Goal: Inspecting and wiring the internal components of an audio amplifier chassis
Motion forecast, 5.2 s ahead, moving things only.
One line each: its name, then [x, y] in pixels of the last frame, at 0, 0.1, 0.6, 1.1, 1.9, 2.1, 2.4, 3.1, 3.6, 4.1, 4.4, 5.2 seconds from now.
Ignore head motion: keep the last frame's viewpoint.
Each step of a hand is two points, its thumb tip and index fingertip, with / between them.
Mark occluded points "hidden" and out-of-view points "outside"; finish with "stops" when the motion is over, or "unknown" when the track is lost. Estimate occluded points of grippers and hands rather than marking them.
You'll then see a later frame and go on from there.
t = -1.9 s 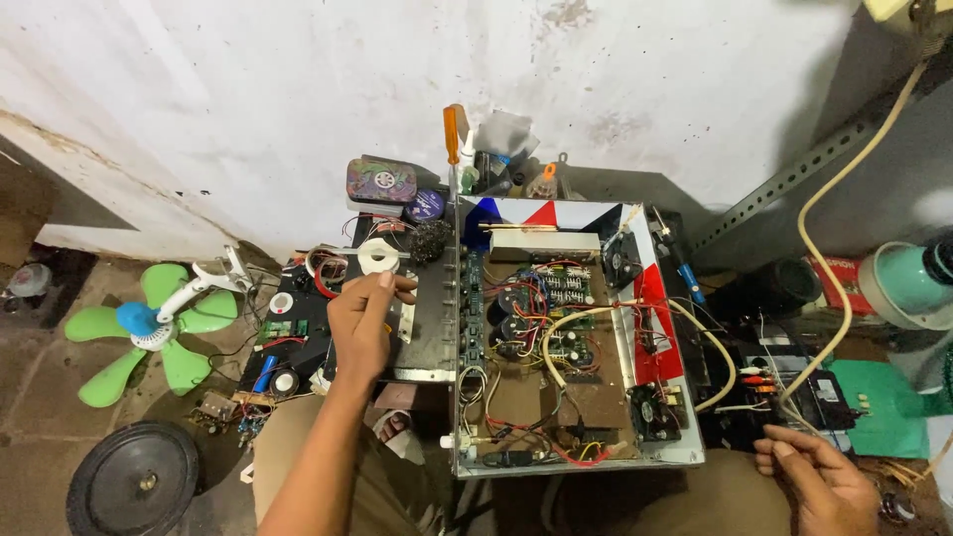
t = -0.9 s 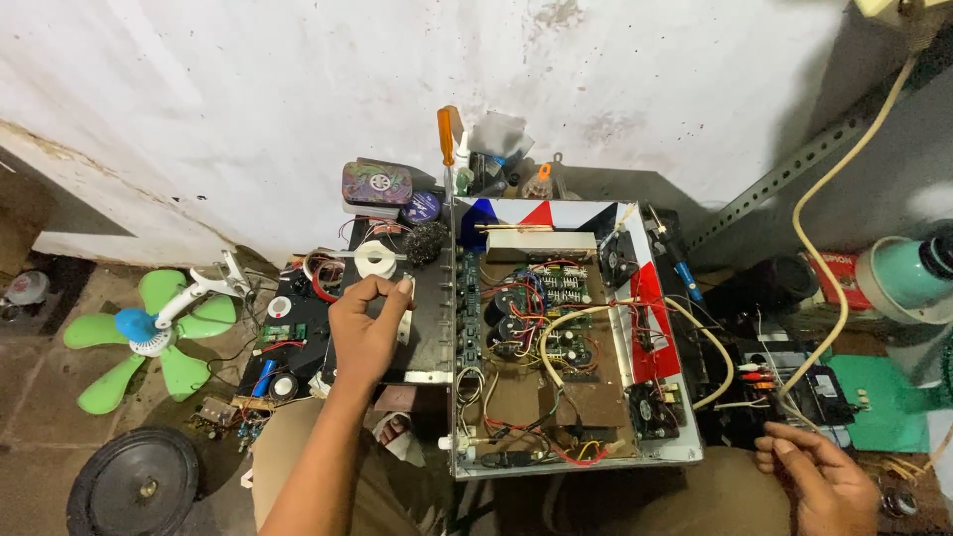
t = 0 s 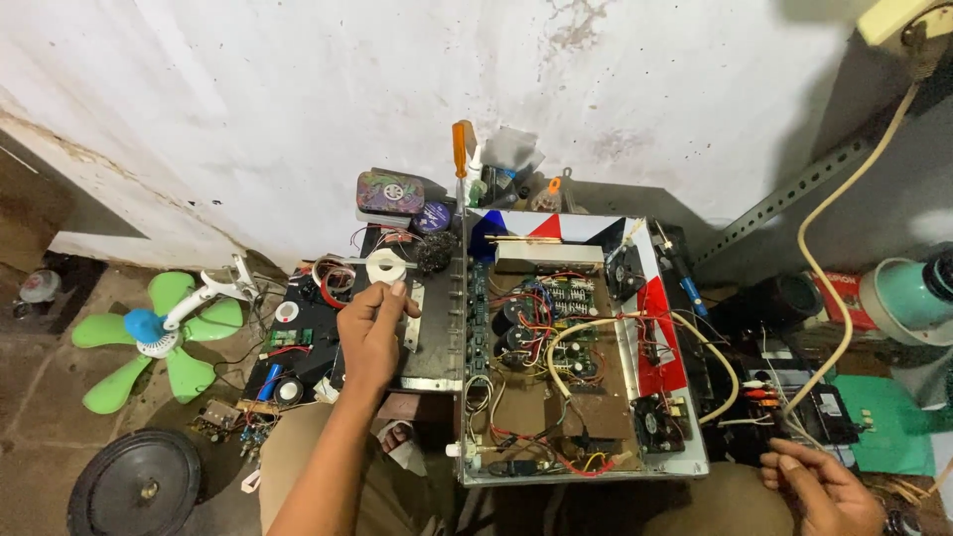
clear-handled tester screwdriver with red collar: hidden hidden hidden hidden hidden hidden hidden [514, 174] [600, 180] [541, 300] [537, 301] [573, 297]
left hand: [400, 286]/[402, 327] [404, 288]/[410, 323] [443, 308]/[441, 318] [453, 320]/[435, 339] [448, 312]/[431, 335] [437, 298]/[420, 331] [423, 289]/[426, 314] stops
right hand: [782, 452]/[777, 441] [783, 452]/[778, 440] [778, 451]/[772, 438] [776, 448]/[767, 435] [792, 392]/[790, 390] [698, 302]/[695, 286] [532, 214]/[530, 197] [508, 184]/[511, 177] [655, 144]/[648, 145] [572, 262]/[566, 261] [568, 259]/[565, 260] [608, 258]/[599, 260]

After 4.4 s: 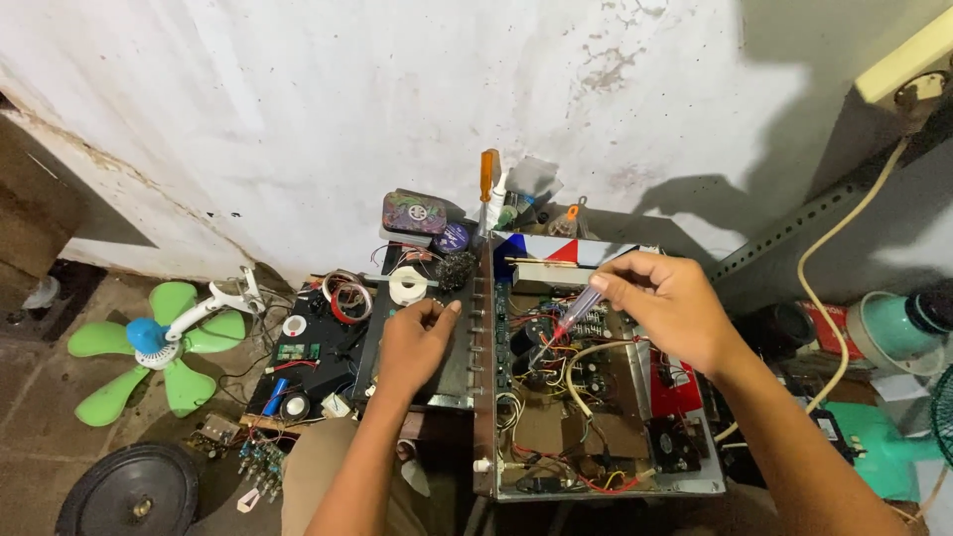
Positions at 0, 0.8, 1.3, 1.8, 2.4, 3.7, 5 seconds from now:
clear-handled tester screwdriver with red collar: [567, 322] [602, 319] [602, 322] [695, 294] [881, 404] [854, 421] hidden
left hand: [450, 309]/[451, 330] [450, 309]/[451, 331] [450, 311]/[450, 331] [455, 306]/[442, 338] [452, 303]/[446, 337] [465, 301]/[456, 333] [464, 301]/[464, 314]
right hand: [600, 283]/[595, 284] [636, 283]/[626, 285] [630, 290]/[623, 291] [760, 268]/[749, 270] [935, 425]/[891, 443] [887, 466]/[863, 472] unknown

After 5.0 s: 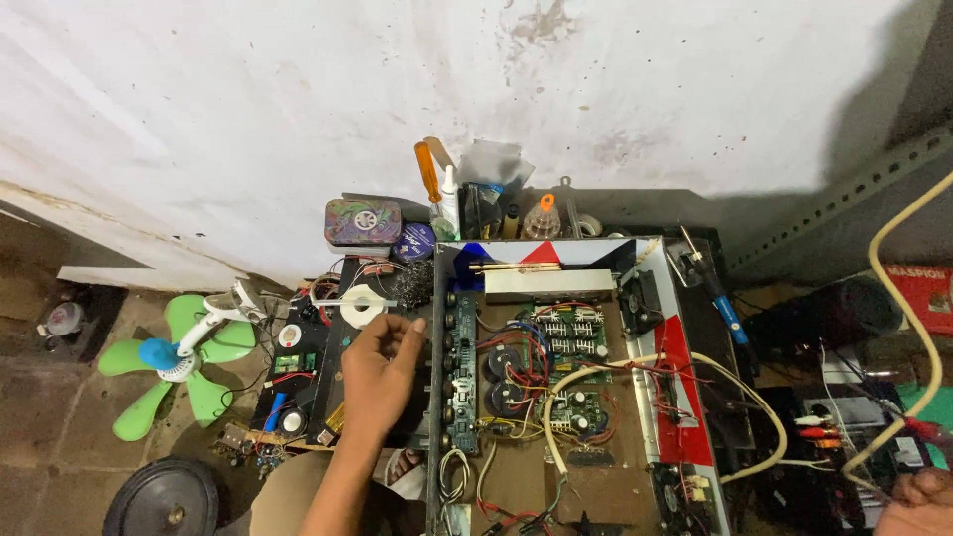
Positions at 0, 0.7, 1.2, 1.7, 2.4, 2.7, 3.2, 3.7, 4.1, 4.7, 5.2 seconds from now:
clear-handled tester screwdriver with red collar: hidden hidden [907, 419] [898, 409] [507, 284] [485, 289] [486, 284] [494, 276] [799, 224] outside outside

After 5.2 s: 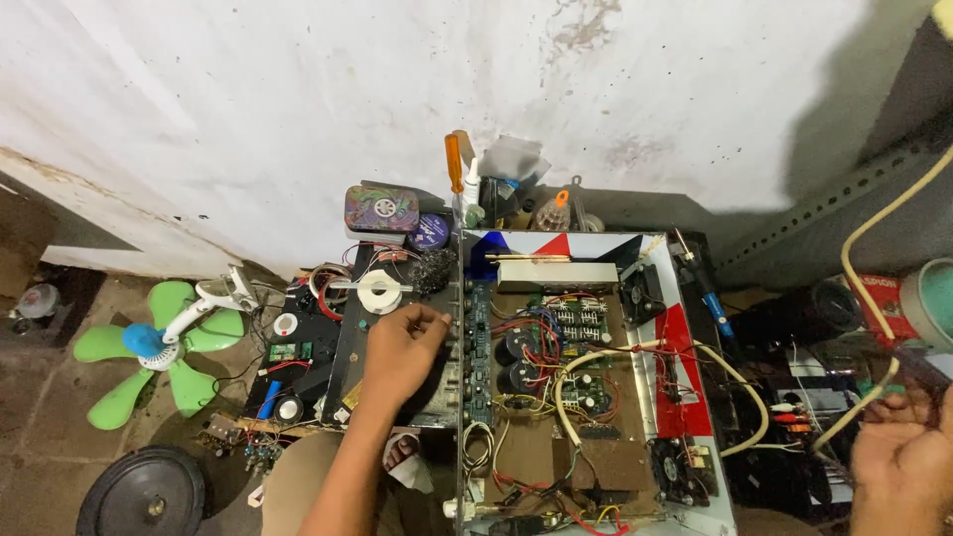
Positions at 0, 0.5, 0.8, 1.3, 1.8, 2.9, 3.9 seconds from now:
clear-handled tester screwdriver with red collar: [904, 354] [906, 359] [885, 352] [873, 348] [870, 347] [872, 348] [861, 340]
right hand: [951, 386]/[920, 410] outside/[926, 393] [952, 377]/[925, 382] [939, 372]/[919, 379] [941, 374]/[922, 381] [942, 373]/[921, 382] [925, 362]/[887, 380]

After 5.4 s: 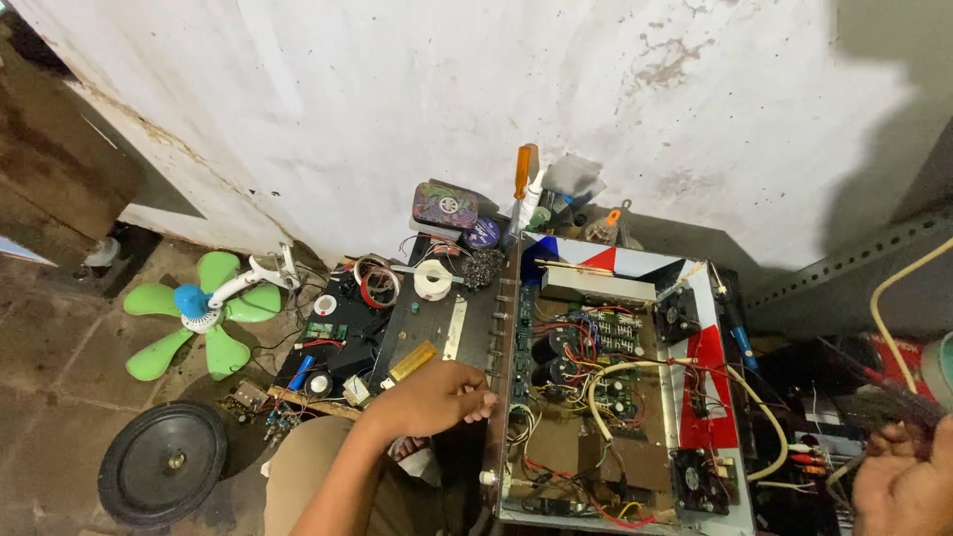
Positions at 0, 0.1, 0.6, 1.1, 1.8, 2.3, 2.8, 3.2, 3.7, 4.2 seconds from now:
clear-handled tester screwdriver with red collar: [884, 390] [883, 388] [888, 392] [909, 367] [578, 201] [571, 201] hidden hidden hidden hidden
thin black wire lead: hidden hidden hidden hidden hidden hidden hidden hidden [847, 416] [777, 405]
right hand: [943, 422]/[909, 428] [943, 428]/[930, 423] [945, 424]/[911, 432] outside/[943, 412] [582, 185]/[584, 178] [565, 190]/[571, 178] [632, 191]/[630, 169] [857, 331]/[846, 319] [860, 415]/[849, 411] [781, 409]/[782, 405]

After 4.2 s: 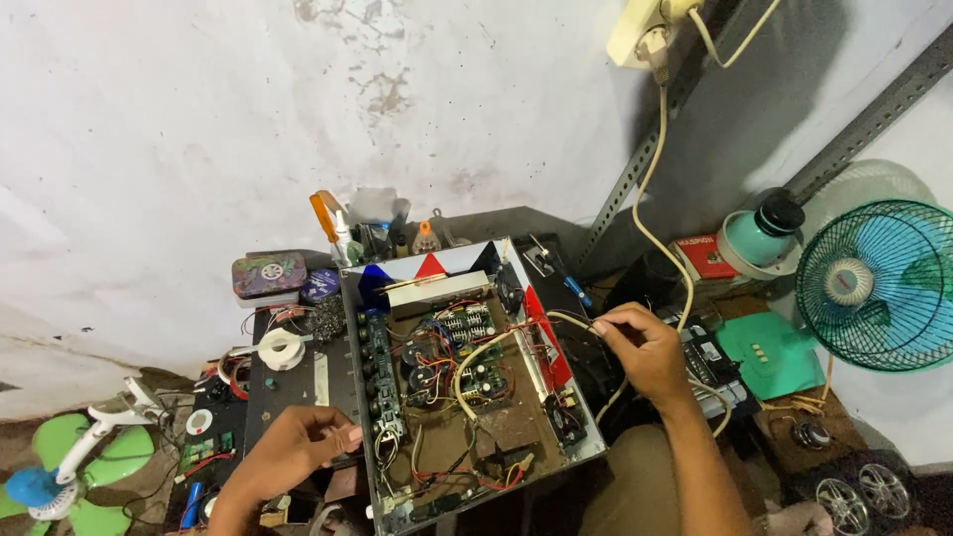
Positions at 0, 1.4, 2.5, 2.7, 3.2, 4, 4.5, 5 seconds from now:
thin black wire lead: [594, 328] [560, 317] [645, 304] stops
right hand: [597, 329]/[597, 326] [565, 325]/[562, 292] [658, 300]/[652, 297] stops

